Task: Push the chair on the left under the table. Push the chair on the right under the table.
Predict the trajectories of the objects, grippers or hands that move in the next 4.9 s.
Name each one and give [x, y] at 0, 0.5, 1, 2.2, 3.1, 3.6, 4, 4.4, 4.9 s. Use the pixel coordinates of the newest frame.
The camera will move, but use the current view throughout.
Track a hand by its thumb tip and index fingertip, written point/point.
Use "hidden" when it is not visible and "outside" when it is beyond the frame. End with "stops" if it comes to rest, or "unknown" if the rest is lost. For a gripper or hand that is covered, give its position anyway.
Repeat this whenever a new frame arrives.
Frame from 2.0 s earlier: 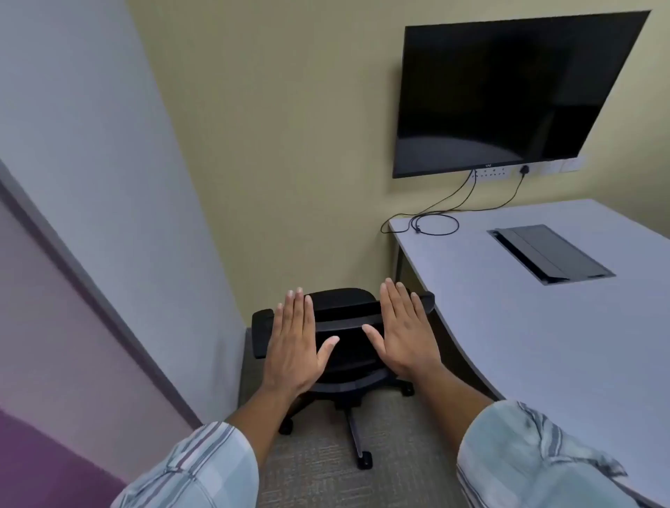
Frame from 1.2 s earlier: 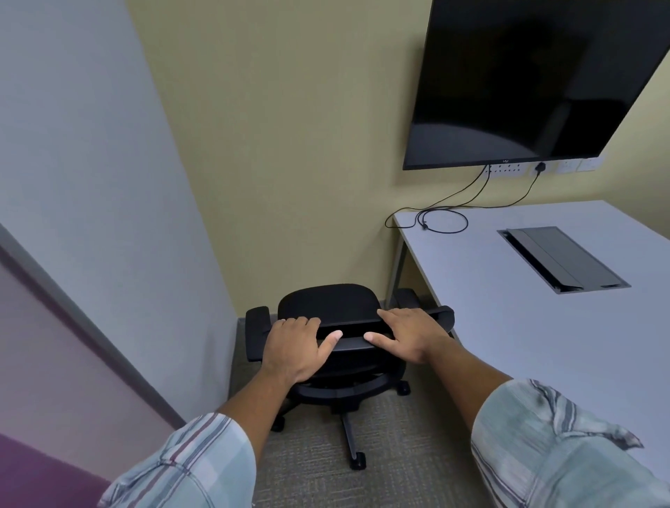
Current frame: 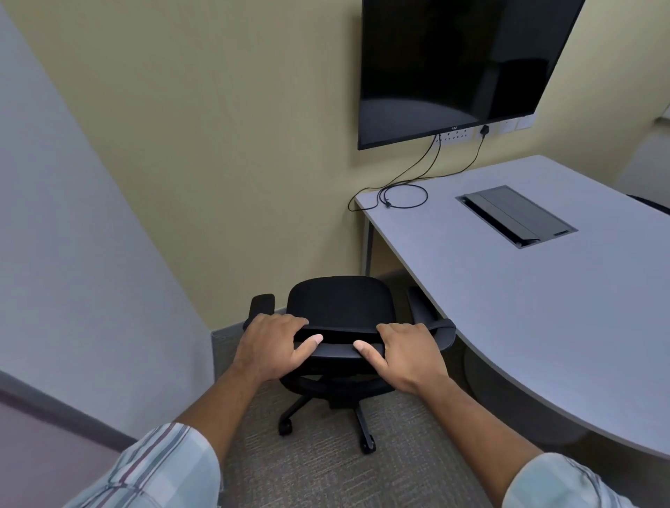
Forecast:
black office chair: [340, 351] [347, 341] [355, 318] [372, 278] [389, 274] [401, 287] [401, 287] [401, 287] hidden
left hand: [318, 332]/[304, 325] [321, 317]/[312, 308] [329, 281]/[324, 282] [351, 215]/[358, 212] [365, 195]/[373, 196] [365, 191]/[386, 175] [396, 183]/[416, 158] [468, 201]/[500, 169] [667, 314]/outside
right hand: [359, 339]/[387, 351] [358, 327]/[387, 345] [360, 293]/[382, 310] [356, 223]/[378, 246] [365, 203]/[388, 227] [370, 203]/[409, 209] [412, 194]/[458, 189] [496, 227]/[566, 223] outside

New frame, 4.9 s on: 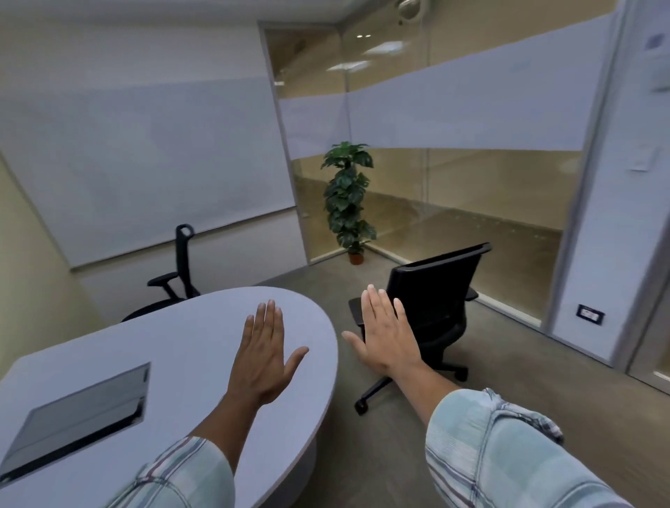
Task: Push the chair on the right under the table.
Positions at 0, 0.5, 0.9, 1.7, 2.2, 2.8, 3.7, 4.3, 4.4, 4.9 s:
black office chair: [429, 314] [429, 314] [429, 314] [429, 314] [429, 314] [427, 310] [434, 330] [415, 330] [410, 329] [390, 327]
left hand: [300, 346]/[274, 307] [398, 304]/[375, 276] [413, 272]/[395, 251] [426, 255]/[408, 242] [435, 253]/[411, 246] [447, 254]/[423, 265] [462, 276]/[437, 284] [444, 273]/[422, 287] [438, 272]/[417, 285] [408, 276]/[397, 288]
right hand: [346, 331]/[368, 293] [438, 296]/[458, 269] [454, 266]/[476, 245] [445, 249]/[459, 234] [454, 245]/[459, 236] [462, 248]/[466, 256] [480, 267]/[478, 272] [455, 268]/[459, 273] [450, 266]/[454, 272] [429, 263]/[433, 271]

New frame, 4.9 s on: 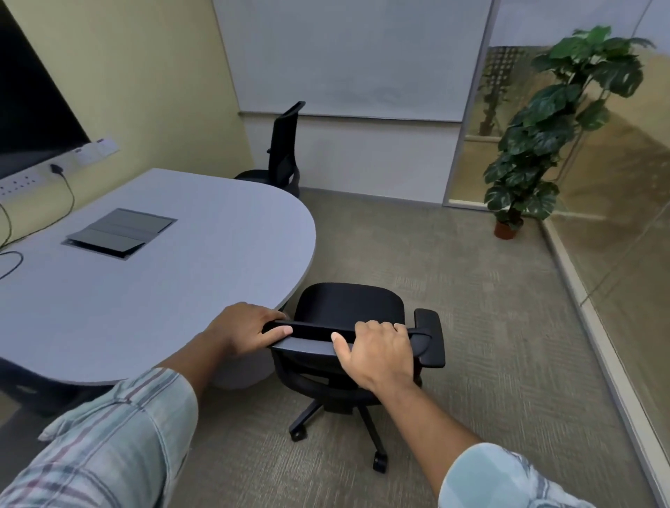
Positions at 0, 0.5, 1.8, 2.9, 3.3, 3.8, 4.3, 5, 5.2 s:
black office chair: [340, 348] [335, 328] [367, 309] [391, 334] [389, 342] [375, 356] [355, 357] [364, 353] [371, 353]
left hand: [291, 324]/[287, 324] [291, 297]/[278, 304] [350, 286]/[324, 304] [397, 323]/[356, 331] [389, 343]/[347, 363] [372, 361]/[331, 368] [348, 354]/[311, 363] [361, 348]/[329, 355] [367, 351]/[336, 356]
right hand: [336, 333]/[364, 345] [331, 308]/[355, 321] [392, 284]/[406, 289] [428, 300]/[426, 294] [425, 316]/[429, 310] [408, 325]/[405, 318] [381, 325]/[406, 316] [390, 310]/[414, 305] [399, 314]/[424, 308]

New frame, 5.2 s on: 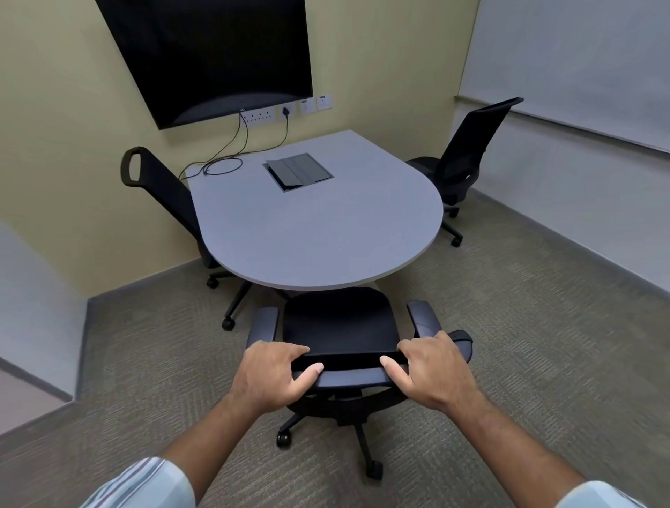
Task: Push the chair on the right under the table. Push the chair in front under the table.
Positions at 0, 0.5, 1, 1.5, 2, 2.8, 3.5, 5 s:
black office chair: [348, 370] [361, 368] [360, 350] [395, 327] [457, 313] [474, 299] [488, 309] hidden
left hand: [319, 358]/[307, 345] [336, 364]/[319, 359] [341, 337]/[322, 338] [390, 324]/[361, 337] [439, 300]/[407, 297] [456, 283]/[423, 294] [469, 262]/[424, 237] [529, 138]/[503, 125]
right hand: [383, 355]/[417, 370] [404, 367]/[435, 382] [412, 344]/[436, 361] [451, 314]/[465, 320] [480, 289]/[504, 294] [494, 265]/[508, 271] [500, 241]/[495, 212] [553, 133]/[560, 118]

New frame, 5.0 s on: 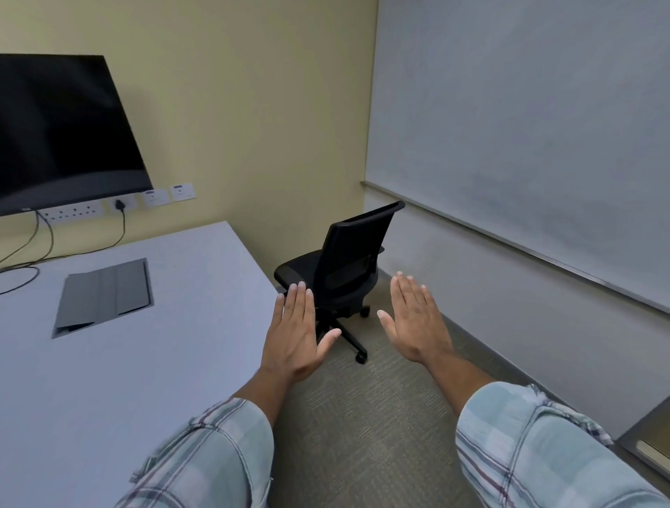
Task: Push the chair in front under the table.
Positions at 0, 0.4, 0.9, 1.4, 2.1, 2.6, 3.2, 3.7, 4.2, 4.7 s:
black office chair: [343, 267] [343, 267] [343, 267] [343, 267] [345, 267] [340, 262] [327, 262] [314, 264] [303, 263] [293, 264]
left hand: [337, 325]/[308, 289] [379, 256]/[350, 233] [379, 222]/[356, 203] [369, 204]/[347, 195] [368, 212]/[349, 227] [369, 204]/[343, 216] [358, 201]/[334, 218] [345, 202]/[325, 222] [332, 202]/[329, 216] [319, 199]/[318, 213]
right hand: [382, 310]/[396, 278] [413, 249]/[422, 227] [407, 219]/[412, 202] [381, 201]/[385, 189] [376, 210]/[380, 214] [372, 206]/[378, 208] [360, 203]/[363, 206] [346, 201]/[343, 208] [329, 199]/[322, 205] [315, 195]/[310, 201]

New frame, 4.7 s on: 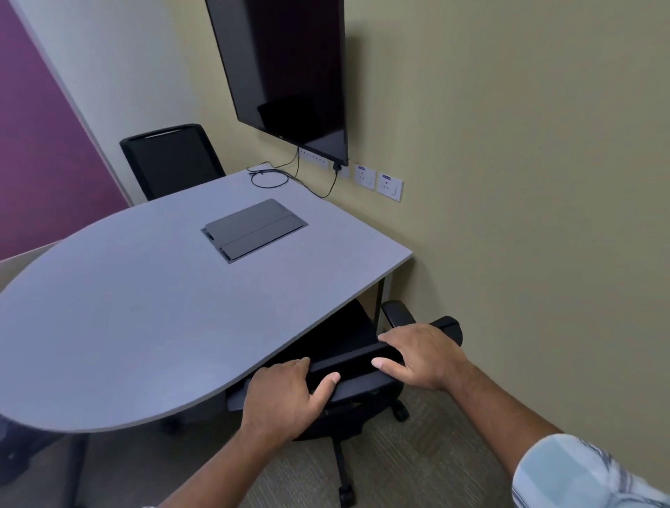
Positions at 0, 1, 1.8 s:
black office chair: [348, 382] [352, 345] [342, 323]
left hand: [336, 372]/[304, 389] [366, 315]/[338, 337] [349, 281]/[328, 303]
right hand: [373, 356]/[391, 352] [390, 293]/[393, 291] [375, 263]/[383, 267]

